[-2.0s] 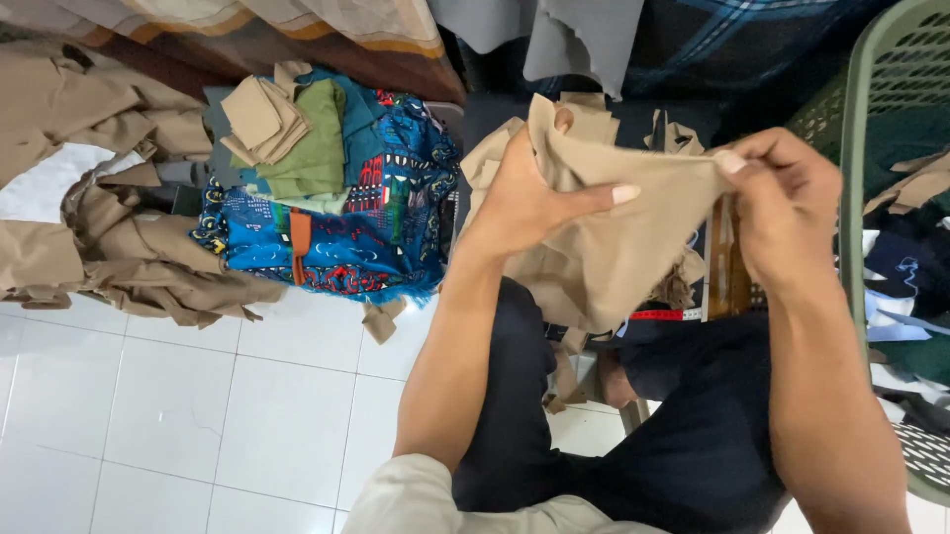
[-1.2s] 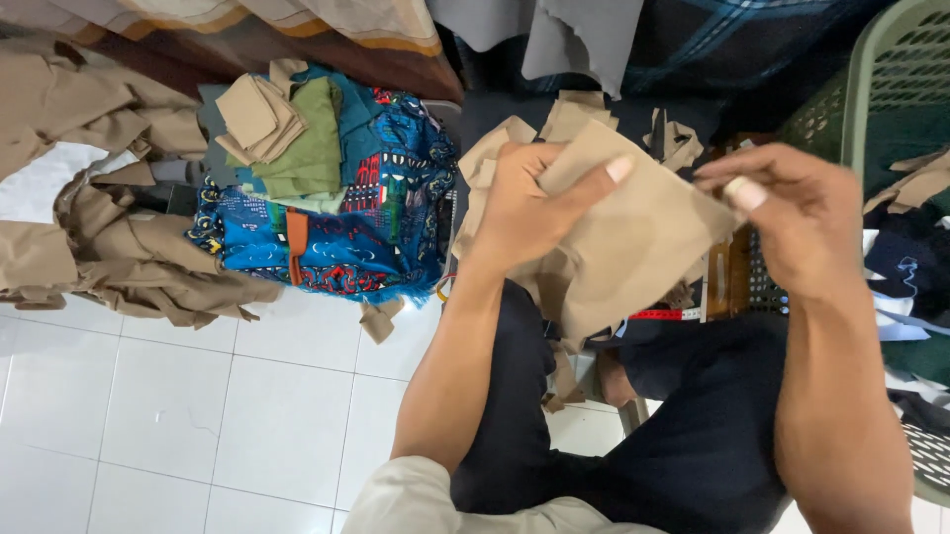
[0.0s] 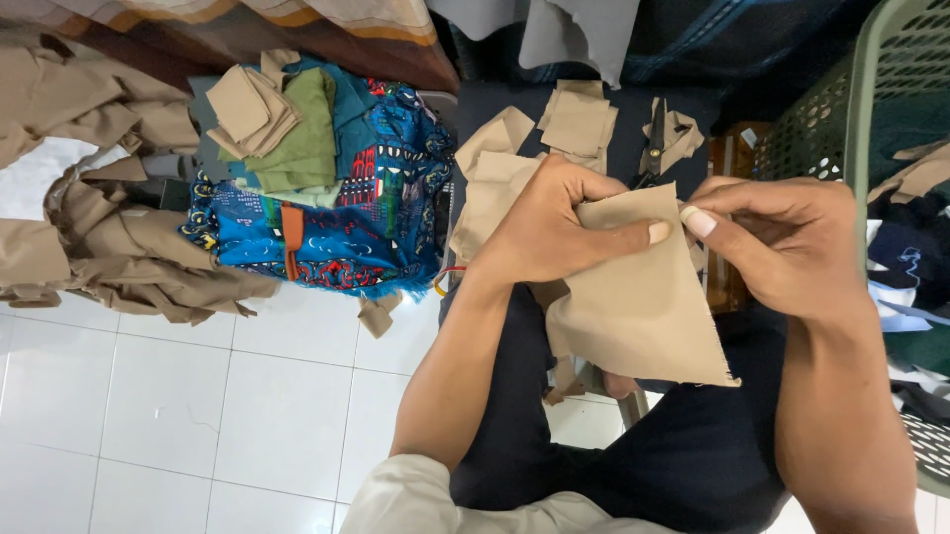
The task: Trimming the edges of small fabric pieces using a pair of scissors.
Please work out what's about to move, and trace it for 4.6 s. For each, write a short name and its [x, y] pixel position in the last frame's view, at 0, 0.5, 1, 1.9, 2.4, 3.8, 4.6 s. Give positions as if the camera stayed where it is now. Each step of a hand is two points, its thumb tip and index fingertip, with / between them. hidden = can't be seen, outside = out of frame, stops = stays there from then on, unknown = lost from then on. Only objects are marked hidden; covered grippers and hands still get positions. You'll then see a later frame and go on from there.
large tan fabric piece: [635, 294] [635, 297] [634, 298] [633, 282] [631, 270] [606, 208] [606, 245]
left hand: [667, 226]/[583, 241] [664, 228]/[602, 252] [666, 231]/[587, 249] [654, 210]/[631, 233] [650, 196]/[582, 226] [580, 134]/[554, 172] [639, 204]/[592, 235]
right hand: [690, 217]/[683, 221] [693, 205]/[685, 217] [687, 213]/[680, 220] [700, 193]/[682, 177] [716, 165]/[709, 188] [939, 80]/[915, 102] [680, 189]/[662, 187]

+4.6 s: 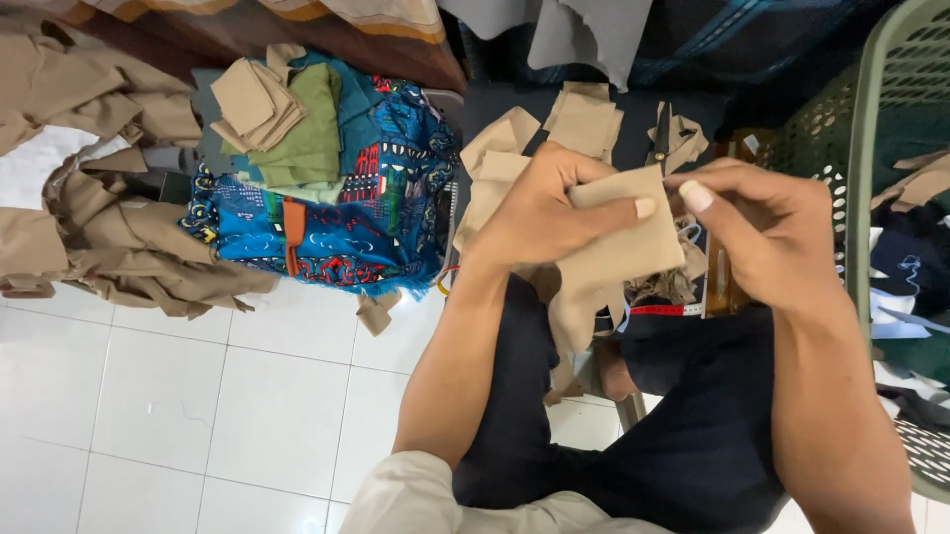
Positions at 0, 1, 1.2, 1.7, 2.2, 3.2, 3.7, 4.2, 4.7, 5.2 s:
left hand: [652, 204]/[603, 234] [654, 183]/[668, 192] [657, 184]/[668, 193] [652, 184]/[663, 190] [657, 188]/[669, 198] [655, 183]/[665, 189] [656, 183]/[665, 193] [658, 185]/[665, 196] [653, 184]/[661, 194] [659, 189]/[670, 196]
right hand: [690, 191]/[673, 189] [699, 180]/[694, 183] [706, 176]/[698, 181] [715, 172]/[691, 166] [686, 186]/[679, 184] [683, 193]/[676, 193] [680, 193]/[678, 194] [686, 191]/[683, 194] [700, 177]/[697, 190] [683, 189]/[676, 193]

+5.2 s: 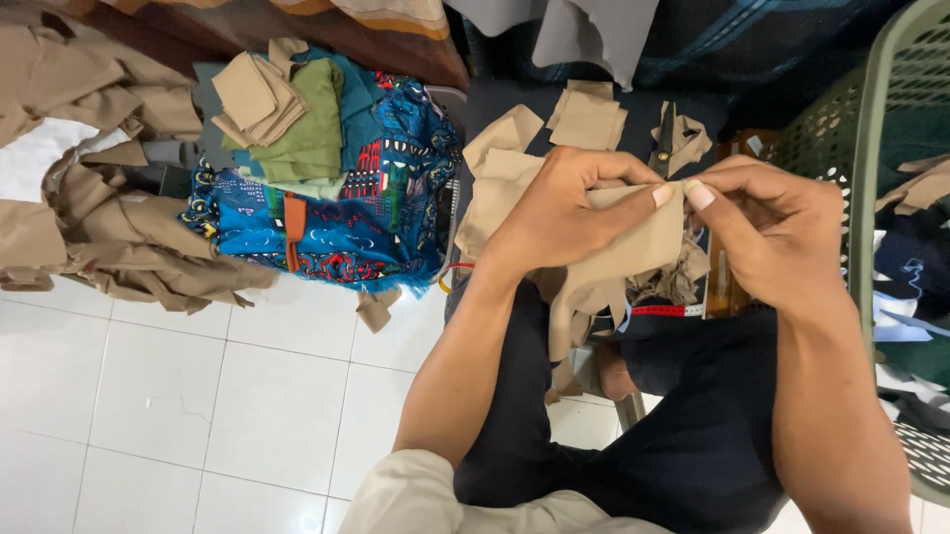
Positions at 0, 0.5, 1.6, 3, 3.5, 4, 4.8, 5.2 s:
large tan fabric piece: [629, 248] [630, 249] [625, 211] [652, 210] [629, 155] [573, 145] [556, 149] [563, 149]
small metal thread snips: hidden hidden hidden hidden hidden [585, 279] [603, 253] [661, 235]
left hand: [668, 189]/[679, 197] [670, 191]/[677, 204] [598, 102]/[608, 98] [590, 180]/[570, 179] [553, 225]/[657, 165] [557, 156]/[534, 117] [545, 167]/[527, 137] [554, 172]/[542, 139]
right hand: [690, 190]/[684, 194] [700, 183]/[692, 186] [663, 228]/[653, 237] [732, 137]/[714, 133] [728, 106]/[703, 75] [614, 227]/[599, 222] [598, 257]/[601, 290] [664, 227]/[657, 246]

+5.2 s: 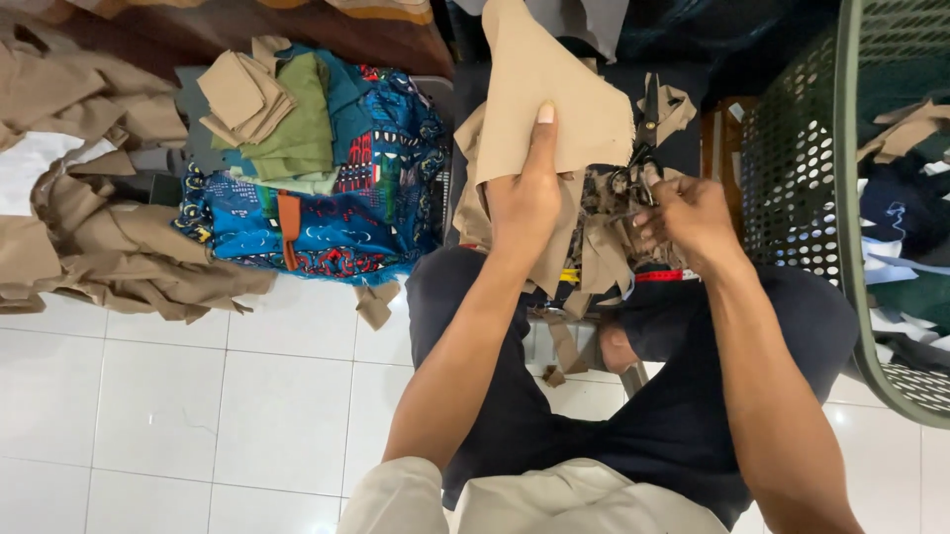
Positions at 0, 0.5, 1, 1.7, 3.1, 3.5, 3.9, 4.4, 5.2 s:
large tan fabric piece: [552, 96] [576, 130] [579, 127] [575, 115] [611, 129] [620, 128] [622, 127] [611, 118] [602, 105]
small metal thread snips: [650, 185] [653, 173] [622, 172] [609, 154] [756, 153] [768, 158] [769, 152] [735, 205] [712, 189]
left hand: [546, 116]/[531, 92] [604, 138]/[592, 117] [613, 137]/[598, 113] [606, 134]/[593, 102] [655, 181]/[642, 134] [647, 174]/[639, 130] [640, 174]/[638, 135] [625, 186]/[632, 162] [622, 172]/[596, 135]
right hand: [652, 181]/[647, 200] [649, 193]/[647, 208] [657, 209]/[654, 215] [618, 182]/[633, 175] [685, 139]/[694, 125] [700, 132]/[701, 123] [714, 123]/[696, 131] [665, 162]/[692, 147] [671, 160]/[677, 160]

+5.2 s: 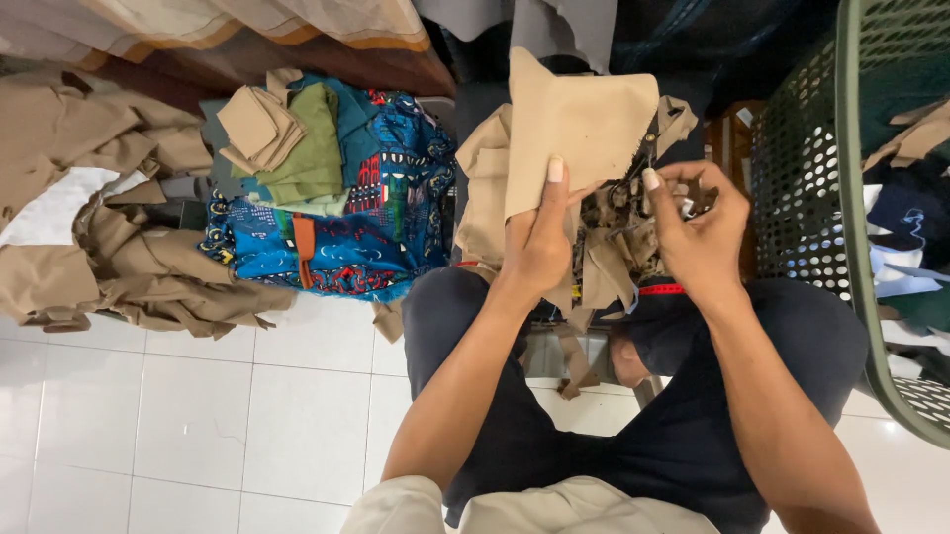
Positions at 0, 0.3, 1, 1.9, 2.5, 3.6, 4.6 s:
large tan fabric piece: [574, 129] [596, 136] [591, 136] [561, 140] [604, 115] [588, 117] [577, 114]
small metal thread snips: [692, 208] [695, 205] [711, 191] [728, 190] [756, 112] [708, 126] [735, 144]
left hand: [601, 193]/[568, 159] [612, 193]/[573, 158] [611, 185]/[569, 154] [609, 160]/[582, 145] [576, 113]/[614, 105] [644, 164]/[615, 112] [652, 182]/[637, 131]
right hand: [654, 177]/[660, 177] [625, 192]/[654, 163] [629, 176]/[657, 148] [662, 151]/[662, 132] [637, 100]/[648, 76] [740, 84]/[661, 107] [687, 150]/[659, 165]

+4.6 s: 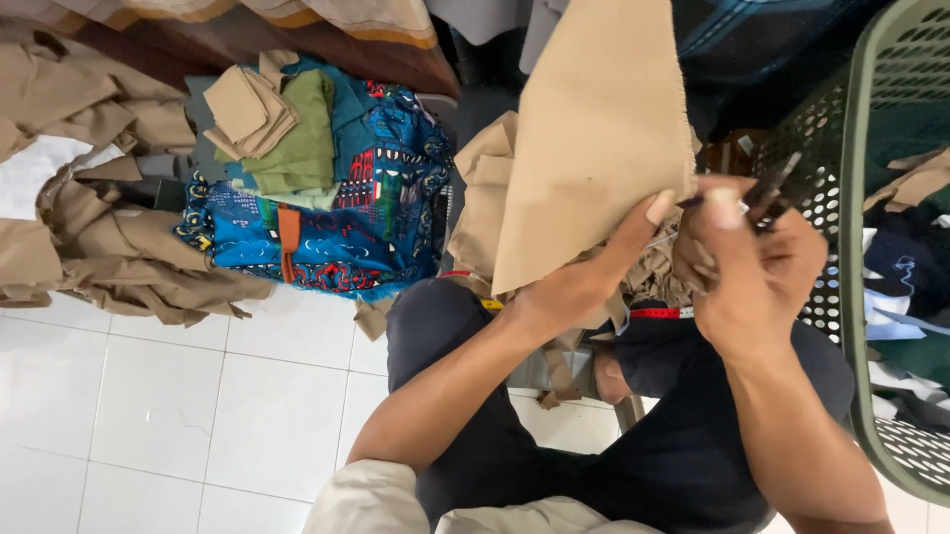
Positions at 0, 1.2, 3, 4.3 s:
large tan fabric piece: [598, 141] [584, 155] [596, 153] [604, 152]
small metal thread snips: [764, 193] [698, 230] stops
left hand: [670, 219]/[660, 166] [653, 232]/[679, 187] [639, 236]/[663, 183] [676, 227]/[677, 206]
right hand: [714, 194]/[681, 204] [717, 223]/[693, 302] [719, 217]/[699, 298] [725, 219]/[710, 303]

